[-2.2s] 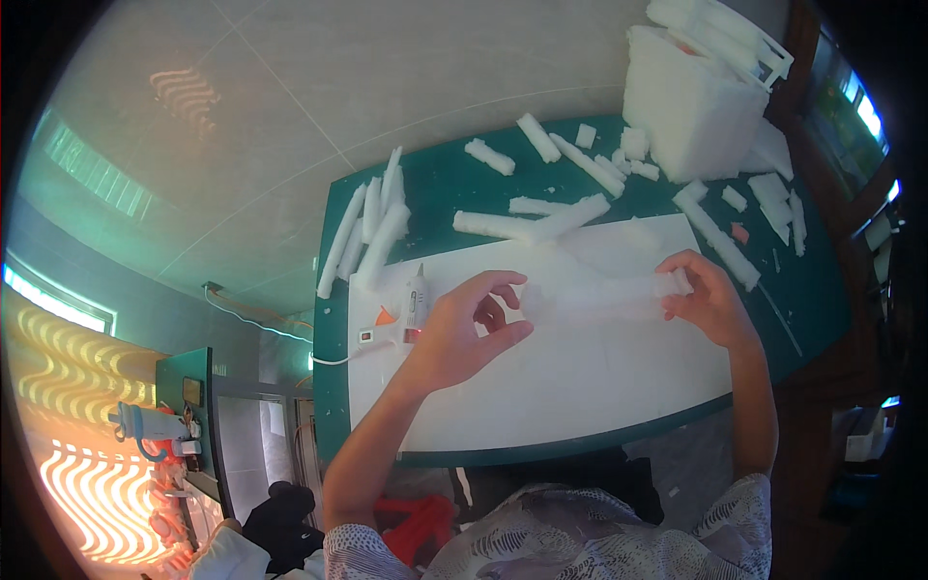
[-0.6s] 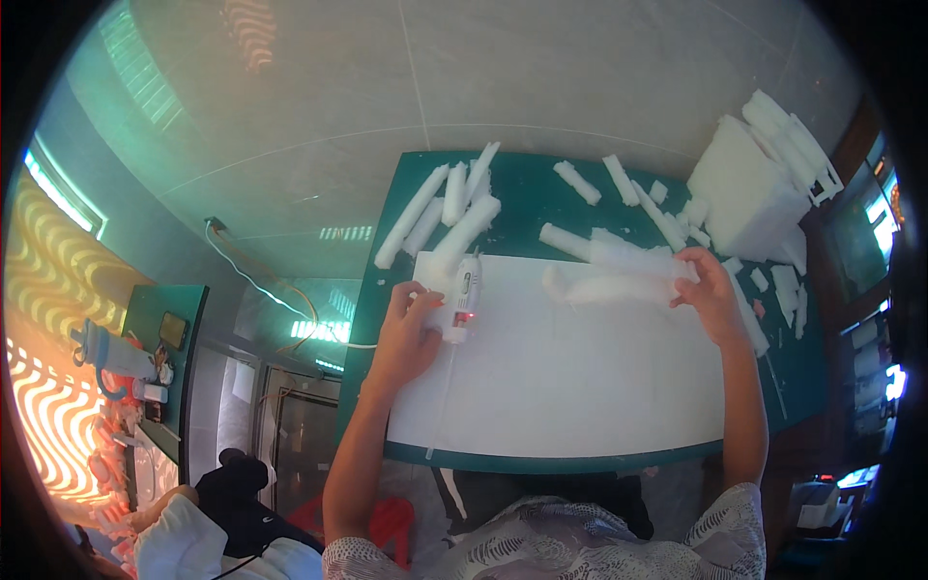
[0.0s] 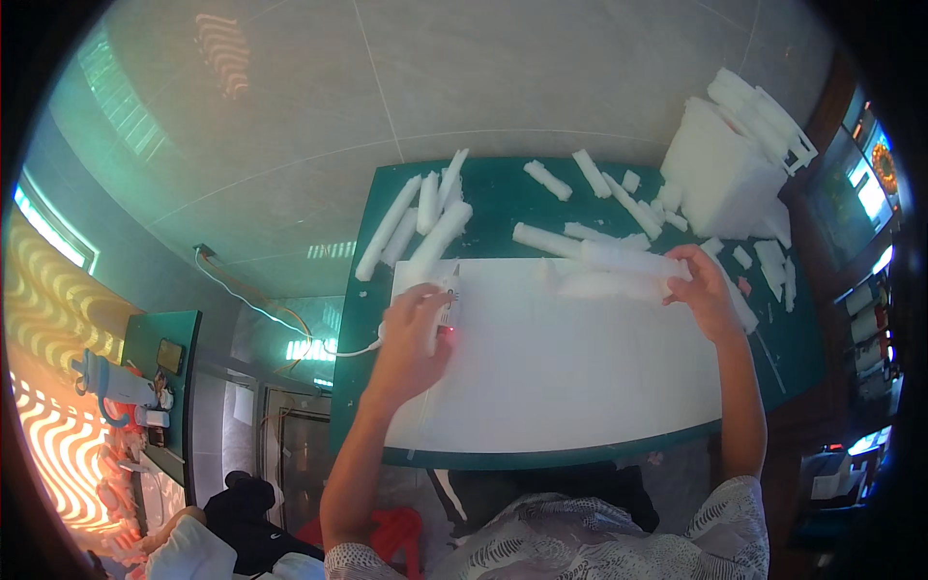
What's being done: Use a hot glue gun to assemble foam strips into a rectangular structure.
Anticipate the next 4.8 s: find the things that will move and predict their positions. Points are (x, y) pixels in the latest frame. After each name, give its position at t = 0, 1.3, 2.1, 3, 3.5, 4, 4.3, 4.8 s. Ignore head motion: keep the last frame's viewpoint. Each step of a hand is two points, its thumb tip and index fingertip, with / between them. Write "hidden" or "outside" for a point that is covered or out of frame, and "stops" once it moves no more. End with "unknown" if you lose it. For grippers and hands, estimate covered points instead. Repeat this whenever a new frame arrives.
white rectangular foam frame: (618, 271) (627, 263) (528, 299) (532, 307) stops
left hand: (436, 339)/(446, 301) (530, 288)/(531, 257) (457, 332)/(460, 303) (471, 340)/(468, 307) (475, 329)/(468, 307) (477, 331)/(467, 312) stops
right hand: (669, 281)/(668, 258) (684, 277)/(678, 251) (575, 306)/(570, 286) (573, 307)/(569, 289) stops

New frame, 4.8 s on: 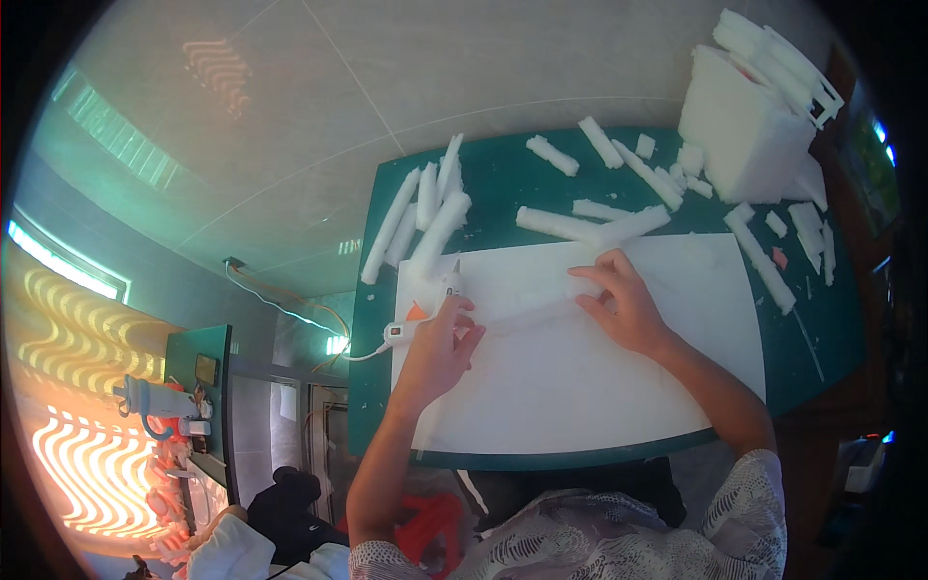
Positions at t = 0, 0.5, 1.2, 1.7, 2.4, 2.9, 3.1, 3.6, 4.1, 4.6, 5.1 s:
white rectangular foam frame: (534, 300) (536, 296) (549, 300) (542, 301) (552, 292) (549, 291) (550, 291) (549, 292) (550, 292) (541, 304) (540, 306)
white hot glue gun: (445, 293) (445, 293) (445, 293) (450, 318) (457, 367) (464, 367) (465, 366) (464, 361) (449, 348) (431, 330) (434, 308)
left hand: (481, 331)/(470, 313) (484, 333)/(472, 315) (452, 338)/(446, 316) (413, 352)/(424, 319) (462, 375)/(454, 359) (466, 376)/(458, 358) (465, 375)/(459, 359) (463, 370)/(454, 357) (451, 362)/(440, 344) (409, 367)/(409, 333) (415, 367)/(418, 332)
right hand: (582, 301)/(573, 276) (584, 293)/(574, 270) (592, 289)/(583, 269) (593, 288)/(583, 269) (597, 284)/(586, 264) (598, 286)/(585, 267) (596, 286)/(584, 267) (594, 285)/(584, 266) (595, 285)/(586, 266) (593, 289)/(583, 271) (594, 292)/(584, 273)

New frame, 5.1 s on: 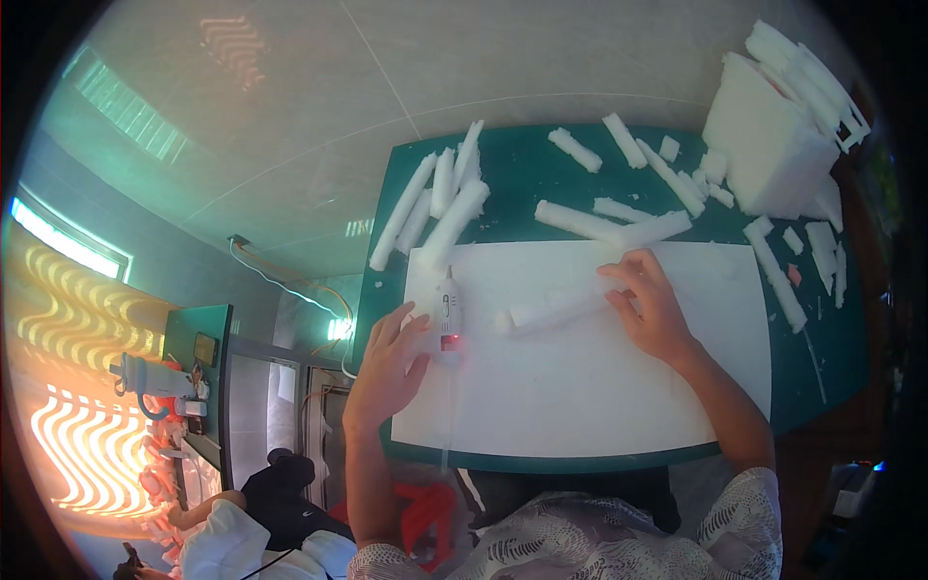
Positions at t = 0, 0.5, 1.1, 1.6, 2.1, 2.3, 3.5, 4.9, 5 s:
left hand: (422, 359)/(427, 324) (501, 339)/(499, 306) (503, 333)/(495, 310) (503, 336)/(495, 313) (508, 337)/(500, 313) (505, 338)/(497, 314) (515, 329)/(507, 302) (504, 328)/(498, 300) (505, 328)/(499, 301)
right hand: (611, 295)/(603, 274) (612, 297)/(603, 275) (608, 297)/(601, 276) (606, 301)/(598, 281) (606, 299)/(599, 279) (605, 298)/(597, 279) (603, 300)/(599, 262) (624, 264)/(623, 287) (624, 263)/(622, 287)

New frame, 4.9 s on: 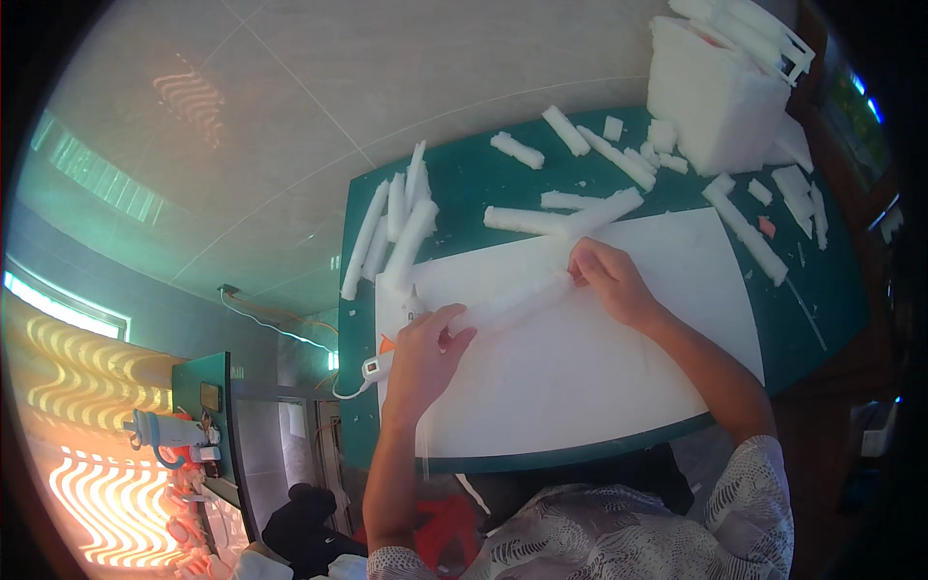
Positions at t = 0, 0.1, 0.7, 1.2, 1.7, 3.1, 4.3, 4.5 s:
white hot glue gun: (409, 318) (409, 318) (409, 318) (409, 318) (409, 318) (409, 318) (415, 337) (407, 339)
left hand: (470, 334)/(461, 309) (471, 335)/(461, 310) (473, 334)/(463, 309) (474, 335)/(464, 308) (477, 335)/(467, 308) (477, 336)/(464, 297) (394, 372)/(386, 333) (393, 367)/(388, 337)
right hand: (576, 253)/(581, 275) (576, 252)/(580, 276) (591, 233)/(580, 249) (596, 225)/(589, 240) (592, 232)/(591, 241) (583, 246)/(582, 239) (577, 286)/(557, 264) (580, 286)/(560, 263)

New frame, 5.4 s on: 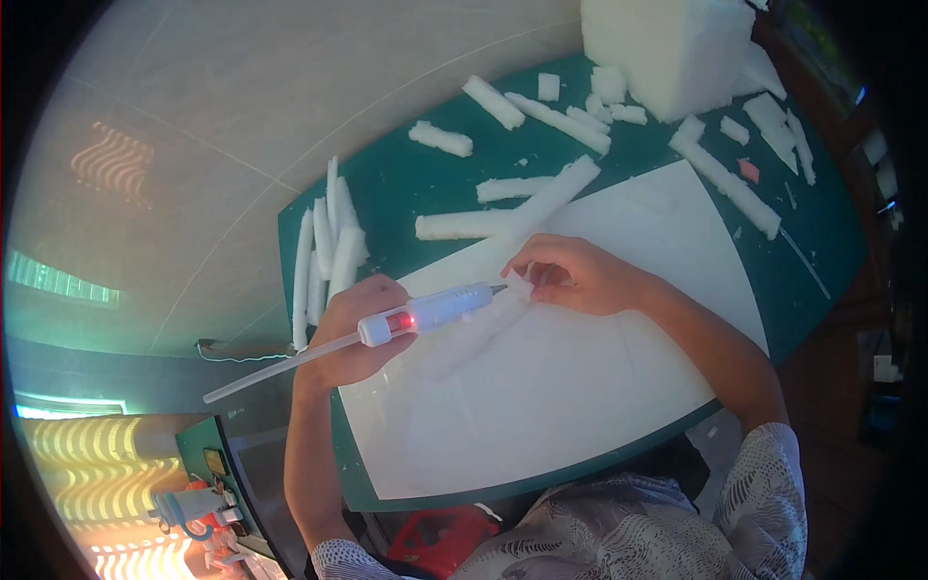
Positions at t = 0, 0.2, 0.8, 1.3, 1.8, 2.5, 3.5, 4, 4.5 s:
white hot glue gun: (426, 313) (430, 310) (433, 313) (436, 315) (436, 320) (348, 382) (359, 393) stops
left hand: (414, 337)/(411, 319) (415, 335)/(413, 315) (414, 343)/(406, 322) (421, 338)/(416, 322) (421, 338)/(419, 322) (350, 404)/(336, 380) (428, 387)/(394, 355) (414, 382)/(391, 361) (426, 387)/(408, 359)
right hand: (536, 295)/(511, 279) (536, 295)/(514, 279) (537, 299)/(514, 282) (536, 299)/(514, 279) (534, 298)/(513, 280) (533, 297)/(511, 279) (534, 296)/(509, 273) (530, 296)/(509, 273) (533, 287)/(522, 263)

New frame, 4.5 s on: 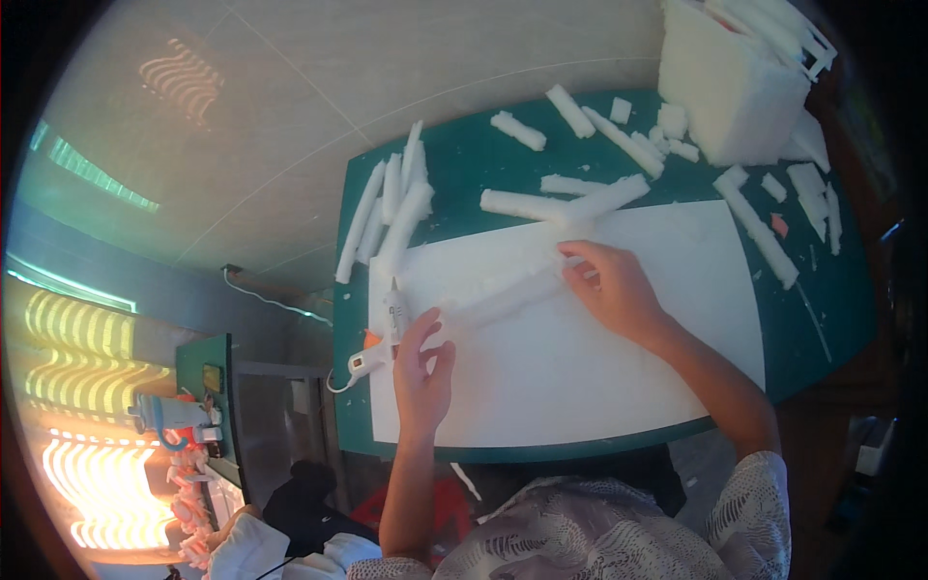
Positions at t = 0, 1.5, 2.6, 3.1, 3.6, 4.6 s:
white rectangular foam frame: (505, 293) (511, 293) (523, 313) stops
left hand: (449, 344)/(439, 314) (493, 354)/(443, 316) (465, 362)/(468, 348) (436, 370)/(438, 358) (415, 387)/(426, 387) (438, 376)/(444, 372)
right hand: (568, 273)/(563, 251) (567, 315)/(573, 249) (593, 271)/(591, 266) (596, 268)/(591, 265) (593, 268)/(590, 265) (567, 277)/(568, 266)

